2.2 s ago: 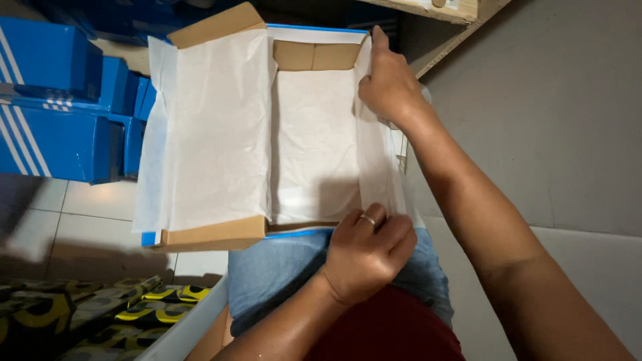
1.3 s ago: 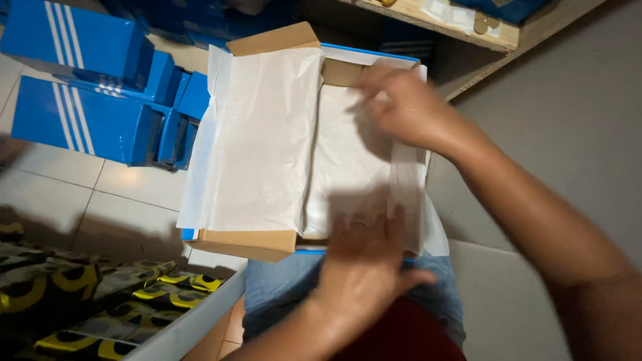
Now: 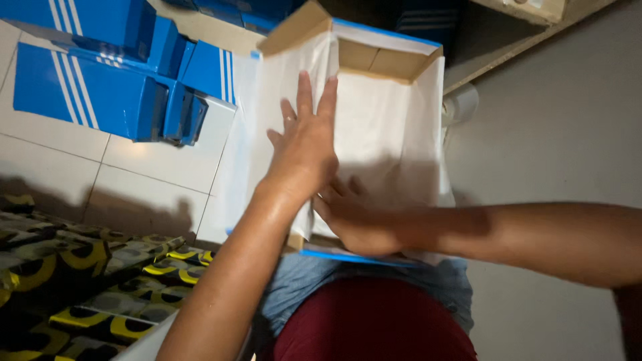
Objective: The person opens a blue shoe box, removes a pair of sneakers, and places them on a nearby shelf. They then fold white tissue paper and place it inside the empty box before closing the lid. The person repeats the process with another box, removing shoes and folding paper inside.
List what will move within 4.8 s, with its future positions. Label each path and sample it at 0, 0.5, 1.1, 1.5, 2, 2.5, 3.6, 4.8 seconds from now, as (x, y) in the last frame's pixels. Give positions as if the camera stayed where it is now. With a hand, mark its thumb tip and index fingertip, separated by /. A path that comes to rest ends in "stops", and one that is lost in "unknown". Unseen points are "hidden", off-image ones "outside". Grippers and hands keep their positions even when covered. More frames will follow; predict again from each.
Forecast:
white tissue paper sheet: (346, 148) (349, 146) (351, 146) (348, 147) (345, 154) (336, 153) (319, 146) (335, 151)
left hand: (324, 166)/(332, 88) (312, 165)/(332, 93) (312, 167)/(335, 97) (322, 152)/(326, 81) (337, 121)/(309, 96) (338, 46)/(324, 43) outside (256, 182)/(231, 179)
right hand: (340, 225)/(318, 200) (365, 241)/(372, 245) (371, 232)/(370, 238) (368, 130)/(368, 122) (315, 133)/(321, 76) (314, 147)/(325, 95) (328, 154)/(321, 102) (321, 144)/(322, 106)

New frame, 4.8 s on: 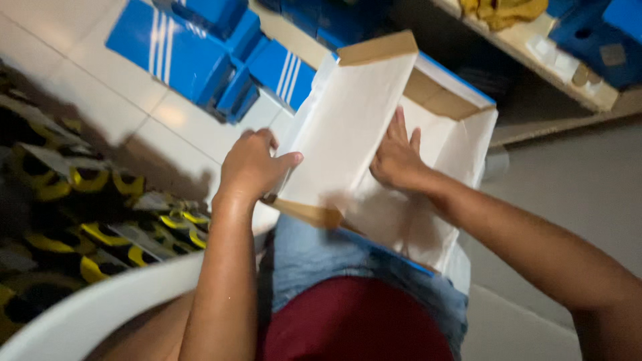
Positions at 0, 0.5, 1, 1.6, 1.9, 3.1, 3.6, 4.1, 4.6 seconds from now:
open blue shoe box: (381, 155) (384, 162) (415, 173) (384, 160) (379, 160) (392, 163) (389, 163) (394, 153) (394, 151)
white tissue paper sheet: (376, 160) (371, 153) (440, 160) (372, 149) (375, 156) (374, 143) (372, 151) (380, 151) (385, 150)
left hand: (300, 165)/(277, 156) (245, 114)/(250, 116) (393, 78)/(433, 27) (362, 181)/(357, 130) (342, 189)/(300, 223) (343, 207)/(310, 171) (292, 186)/(256, 198) (405, 171)/(384, 111) (366, 183)/(374, 122)
right hand: (365, 151)/(376, 120) (366, 153)/(378, 123) (385, 159)/(402, 133) (375, 157)/(386, 110) (426, 101)/(443, 82) (420, 16)/(423, 36) (423, 5)/(424, 43) (396, 119)/(384, 114) (396, 137)/(392, 131)

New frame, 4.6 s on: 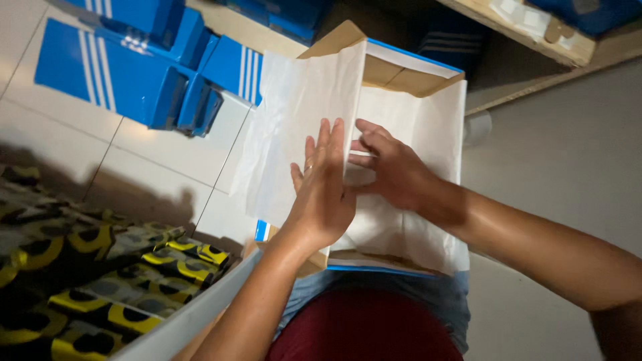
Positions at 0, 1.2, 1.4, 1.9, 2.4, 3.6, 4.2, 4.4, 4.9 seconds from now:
white tissue paper sheet: (356, 155) (364, 164) (361, 163) (364, 160) (360, 159) (362, 161) (359, 160) (363, 161) (364, 168)
left hand: (343, 197)/(338, 129) (353, 183)/(339, 129) (335, 195)/(337, 131) (331, 206)/(338, 133) (329, 206)/(337, 133) (330, 201)/(334, 130) (322, 202)/(320, 132) (326, 204)/(327, 134) (330, 224)/(333, 143)
right hand: (365, 141)/(362, 129) (375, 83)/(359, 62) (376, 80)/(355, 70) (407, 165)/(401, 176) (399, 189)/(403, 192) (357, 186)/(325, 182) (465, 109)/(453, 85) (480, 138)/(494, 109) (435, 162)/(463, 108)

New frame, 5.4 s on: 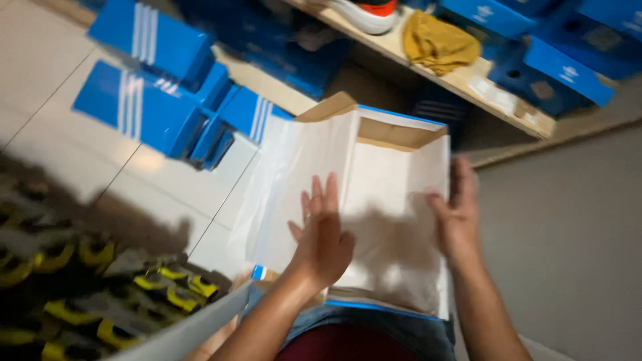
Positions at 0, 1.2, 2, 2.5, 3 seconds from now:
open blue shoe box: (363, 209) (293, 148) (155, 98) (150, 90) (148, 79)
white tissue paper sheet: (361, 216) (306, 154) (177, 86) (165, 80) (158, 68)
left hand: (345, 242)/(330, 182) (255, 158)/(254, 143) (134, 115)/(117, 110) (143, 98)/(121, 111) (142, 64)/(114, 68)
right hand: (425, 194)/(460, 162) (458, 178)/(472, 157) unknown

